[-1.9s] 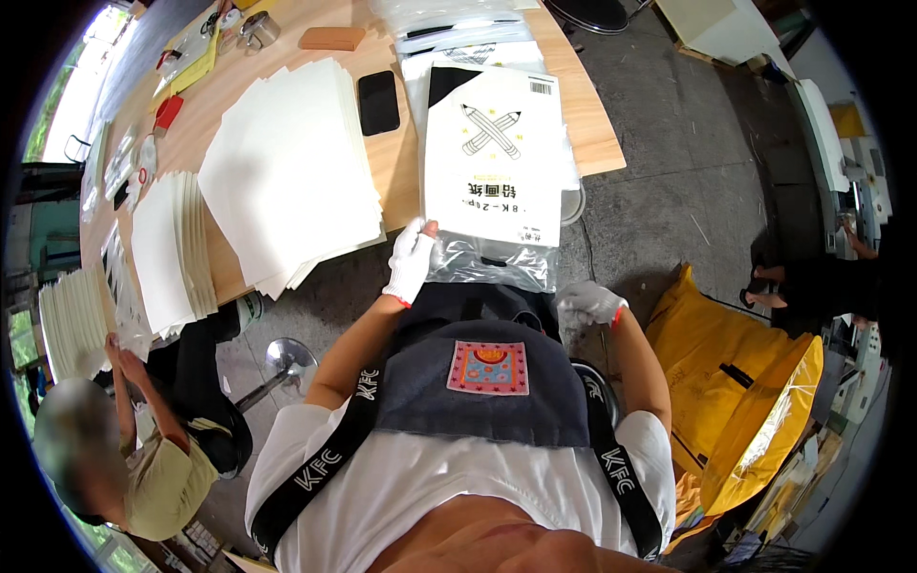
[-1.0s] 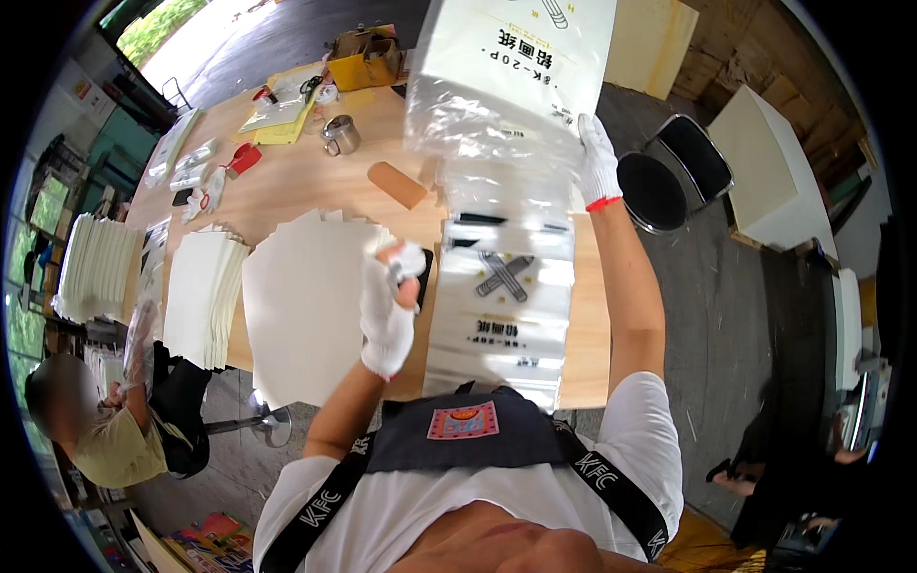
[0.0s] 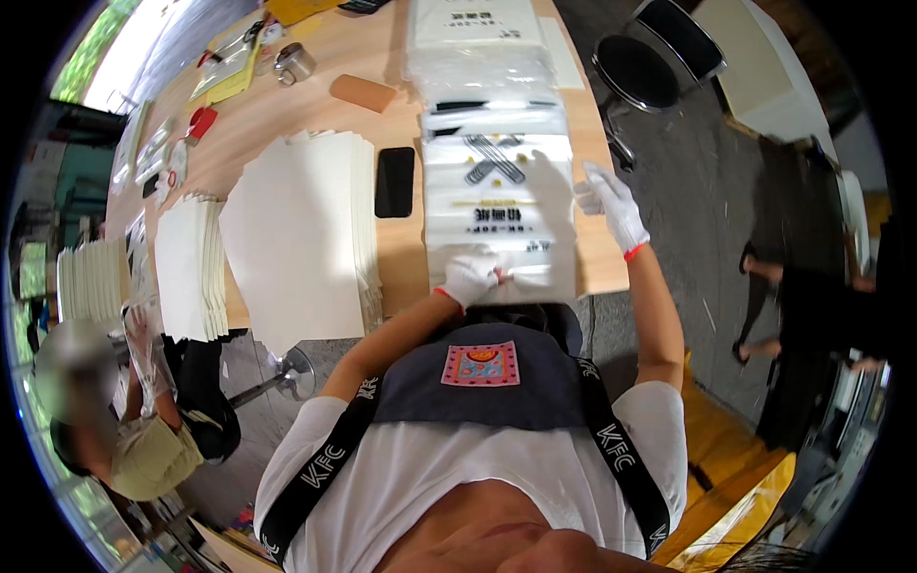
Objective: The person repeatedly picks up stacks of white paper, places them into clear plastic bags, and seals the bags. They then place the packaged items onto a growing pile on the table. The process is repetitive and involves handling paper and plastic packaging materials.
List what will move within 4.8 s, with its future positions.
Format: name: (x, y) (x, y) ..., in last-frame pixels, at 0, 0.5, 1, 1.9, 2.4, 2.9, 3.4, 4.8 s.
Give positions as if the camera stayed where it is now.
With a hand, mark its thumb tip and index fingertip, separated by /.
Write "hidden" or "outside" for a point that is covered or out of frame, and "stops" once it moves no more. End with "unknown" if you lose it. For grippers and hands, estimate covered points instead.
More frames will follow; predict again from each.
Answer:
clear printed plastic bag: (497, 201) (504, 195) (506, 200) (494, 219) (476, 242) (476, 242) (476, 242) (506, 223)
stack of white paper: (294, 232) (294, 232) (294, 232) (294, 232) (304, 248) (361, 280) (370, 289) (508, 267)
left hand: (504, 279)/(496, 271) (505, 268)/(502, 265) (486, 178)/(490, 177) (446, 340)/(438, 318) (371, 373)/(365, 362) (306, 352)/(337, 341) (357, 385)/(323, 339) (546, 355)/(570, 362)
right hand: (594, 175)/(583, 167) (556, 344)/(551, 331) (518, 235)/(519, 241) (510, 309)/(507, 311) (354, 307)/(374, 319) (413, 352)/(428, 351) (379, 335)/(369, 298) (542, 290)/(552, 274)

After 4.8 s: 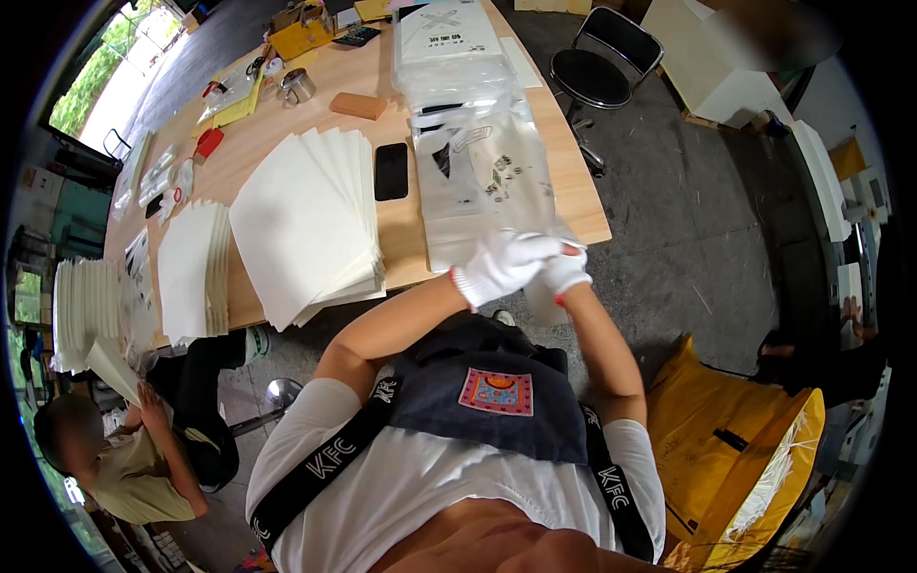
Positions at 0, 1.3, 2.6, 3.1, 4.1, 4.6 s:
clear printed plastic bag: (490, 179) (483, 229) outside (438, 40) stops
stack of white paper: (497, 222) (481, 222) outside (438, 34) hidden hidden
left hand: (544, 264)/(567, 262) (431, 330)/(424, 321) (392, 172)/(367, 147) (451, 203)/(448, 194) (487, 231)/(486, 233) (459, 133)/(462, 123)
right hand: (531, 243)/(538, 232) (548, 323)/(555, 329) (504, 8)/outside (483, 50)/(483, 49) (552, 260)/(543, 258) (514, 223)/(523, 238)

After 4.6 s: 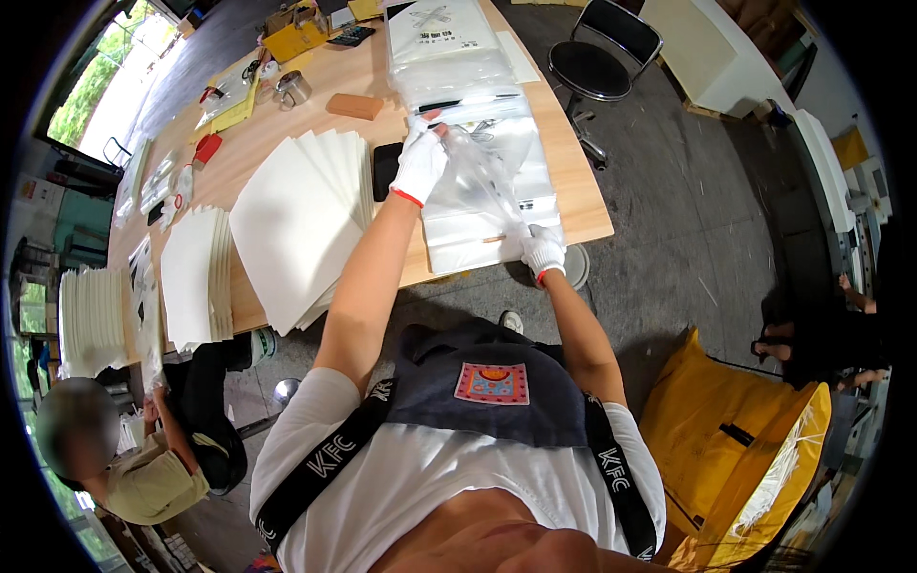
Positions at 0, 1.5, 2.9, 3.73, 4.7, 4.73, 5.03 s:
clear printed plastic bag: (480, 175) (445, 185) (494, 155) (458, 176) (484, 235) stops
stack of white paper: (291, 232) (299, 256) (535, 209) (482, 220) (485, 232) stops
left hand: (453, 132)/(456, 121) (370, 327)/(372, 311) (477, 127)/(490, 107) (505, 244)/(518, 235) (430, 313)/(424, 316) (428, 309)/(422, 312) (421, 307)/(416, 308)
right hand: (513, 220)/(523, 234) (368, 254)/(386, 273) (567, 292)/(573, 277) (504, 274)/(512, 242) (551, 318)/(563, 322) (551, 322)/(564, 327) (558, 286)/(554, 288)

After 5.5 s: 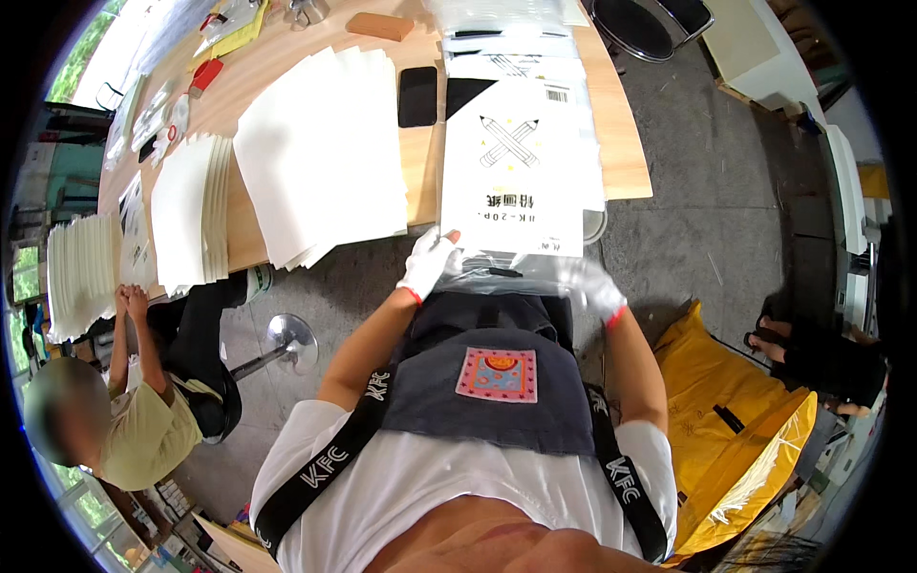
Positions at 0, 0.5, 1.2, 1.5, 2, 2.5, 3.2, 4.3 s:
clear printed plastic bag: (512, 175) (556, 65) outside outside outside stops
stack of white paper: (512, 169) (542, 84) outside outside hidden hidden hidden hidden
clear printed plastic bag: hidden (505, 102) (505, 102) (505, 102) (518, 114) (524, 115) (547, 113) (481, 102)
left hand: (452, 235)/(452, 235) (529, 174)/(515, 155) (491, 97)/(478, 78) (495, 131)/(489, 115) (522, 190)/(520, 182) (536, 183)/(531, 183) (520, 72)/(529, 55) (427, 258)/(416, 232)
right hand: (563, 271)/(556, 272) (556, 189)/(545, 181) outside outside (604, 109)/(601, 103) (573, 257)/(568, 246) (562, 177)/(562, 187) (419, 191)/(409, 183)

